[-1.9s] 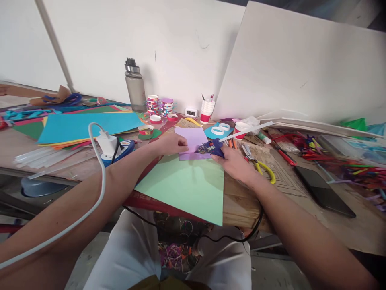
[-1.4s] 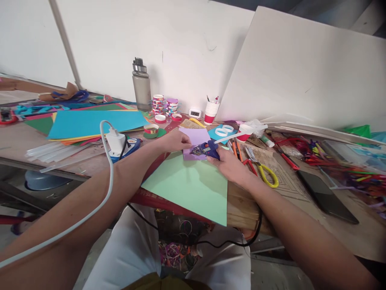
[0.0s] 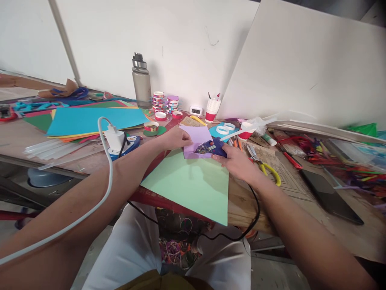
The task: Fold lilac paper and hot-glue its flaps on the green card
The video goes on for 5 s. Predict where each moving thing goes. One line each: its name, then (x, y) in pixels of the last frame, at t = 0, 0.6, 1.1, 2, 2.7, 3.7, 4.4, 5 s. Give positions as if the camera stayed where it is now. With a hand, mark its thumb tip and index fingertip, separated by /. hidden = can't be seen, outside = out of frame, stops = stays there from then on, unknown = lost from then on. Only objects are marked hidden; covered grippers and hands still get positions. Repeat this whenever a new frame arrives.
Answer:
blue hot glue gun: (212, 147) (205, 147) (216, 147) (232, 145) (235, 145) (236, 146) (224, 147) (216, 146)
right hand: (213, 155)/(212, 153) (207, 155)/(206, 151) (219, 155)/(219, 155) (233, 152)/(234, 153) (237, 153)/(239, 154) (239, 154)/(241, 156) (225, 155)/(227, 156) (219, 155)/(221, 155)

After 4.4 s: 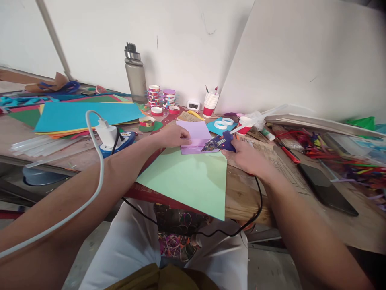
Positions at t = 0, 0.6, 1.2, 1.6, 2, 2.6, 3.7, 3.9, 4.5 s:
blue hot glue gun: (221, 143) (214, 142) (204, 142) (201, 142) (213, 142) (225, 142) (228, 142) (234, 141) (232, 140)
right hand: (223, 150)/(224, 152) (216, 150)/(218, 150) (207, 150)/(208, 149) (204, 151)/(206, 150) (216, 151)/(219, 152) (227, 151)/(229, 154) (230, 150)/(233, 151) (235, 150)/(238, 151) (233, 148)/(236, 149)

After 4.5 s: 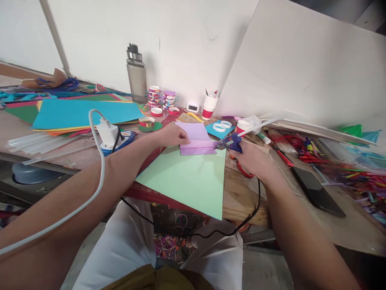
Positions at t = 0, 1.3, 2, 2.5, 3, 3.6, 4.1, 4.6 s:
blue hot glue gun: (230, 143) (200, 143) (228, 145) (221, 143) (216, 144) (200, 144) (230, 144) (230, 143)
right hand: (232, 151)/(234, 151) (203, 151)/(202, 146) (232, 155)/(234, 155) (224, 151)/(226, 151) (219, 152)/(219, 151) (206, 152)/(206, 149) (232, 151)/(236, 152) unknown

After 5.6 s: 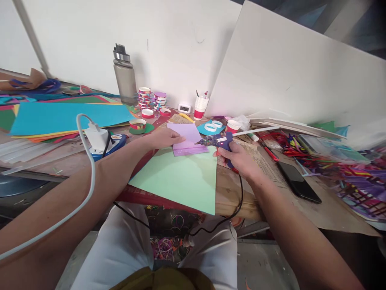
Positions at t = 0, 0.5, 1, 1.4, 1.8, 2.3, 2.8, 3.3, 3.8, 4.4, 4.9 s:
lilac paper sheet: (188, 139) (188, 139) (189, 141) (190, 141) (188, 142) (189, 142) (189, 143) (190, 141) (199, 137) (200, 138) (200, 133)
blue hot glue gun: (220, 142) (236, 147) (249, 151) (259, 155) stops
left hand: (184, 139)/(177, 146) (185, 145)/(183, 149) (184, 151)/(185, 148) (186, 155)/(191, 156) (184, 157)/(190, 157) (188, 150)/(190, 149) (191, 158)/(192, 144) (191, 155)/(192, 151) (192, 138)/(189, 138) (194, 136)/(191, 137) (193, 129)/(191, 124)

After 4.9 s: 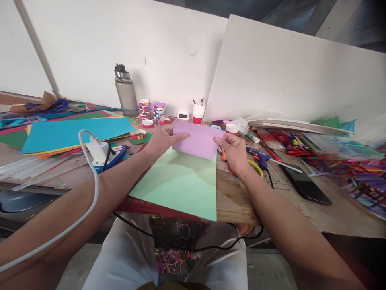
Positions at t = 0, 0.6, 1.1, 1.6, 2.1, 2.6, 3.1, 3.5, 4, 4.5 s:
lilac paper sheet: (197, 139) (198, 135) (202, 141) (207, 144) (198, 132) (186, 157) (190, 155) stops
left hand: (190, 136)/(188, 131) (191, 135)/(190, 131) (196, 142)/(197, 141) (196, 147)/(198, 151) (187, 131)/(188, 128) (178, 177)/(192, 163) (183, 175)/(189, 164) (187, 174)/(189, 169) (187, 171)/(190, 170) (187, 170)/(189, 170)
right hand: (215, 138)/(222, 147) (213, 139)/(216, 145) (227, 131)/(225, 139) (236, 127)/(231, 126) (227, 140)/(224, 139) (210, 167)/(203, 169) (207, 169)/(205, 169) stops

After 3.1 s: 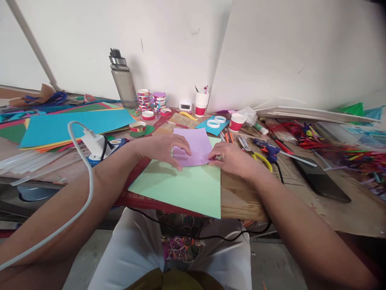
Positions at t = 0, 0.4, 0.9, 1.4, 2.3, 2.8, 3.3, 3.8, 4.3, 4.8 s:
left hand: (184, 169)/(191, 158) (189, 168)/(191, 163) (188, 165)/(192, 163) (188, 164)/(191, 164) (187, 161)/(187, 163) (187, 160)/(187, 162) (186, 161)/(186, 162) (186, 161)/(187, 162) stops
right hand: (210, 163)/(208, 162) (210, 163)/(207, 162) (213, 163)/(210, 163) (210, 164)/(208, 162) (212, 160)/(209, 163) (215, 158)/(211, 161) (215, 155)/(212, 158) (208, 157)/(208, 158) (238, 142)/(237, 140) (264, 150)/(270, 150)

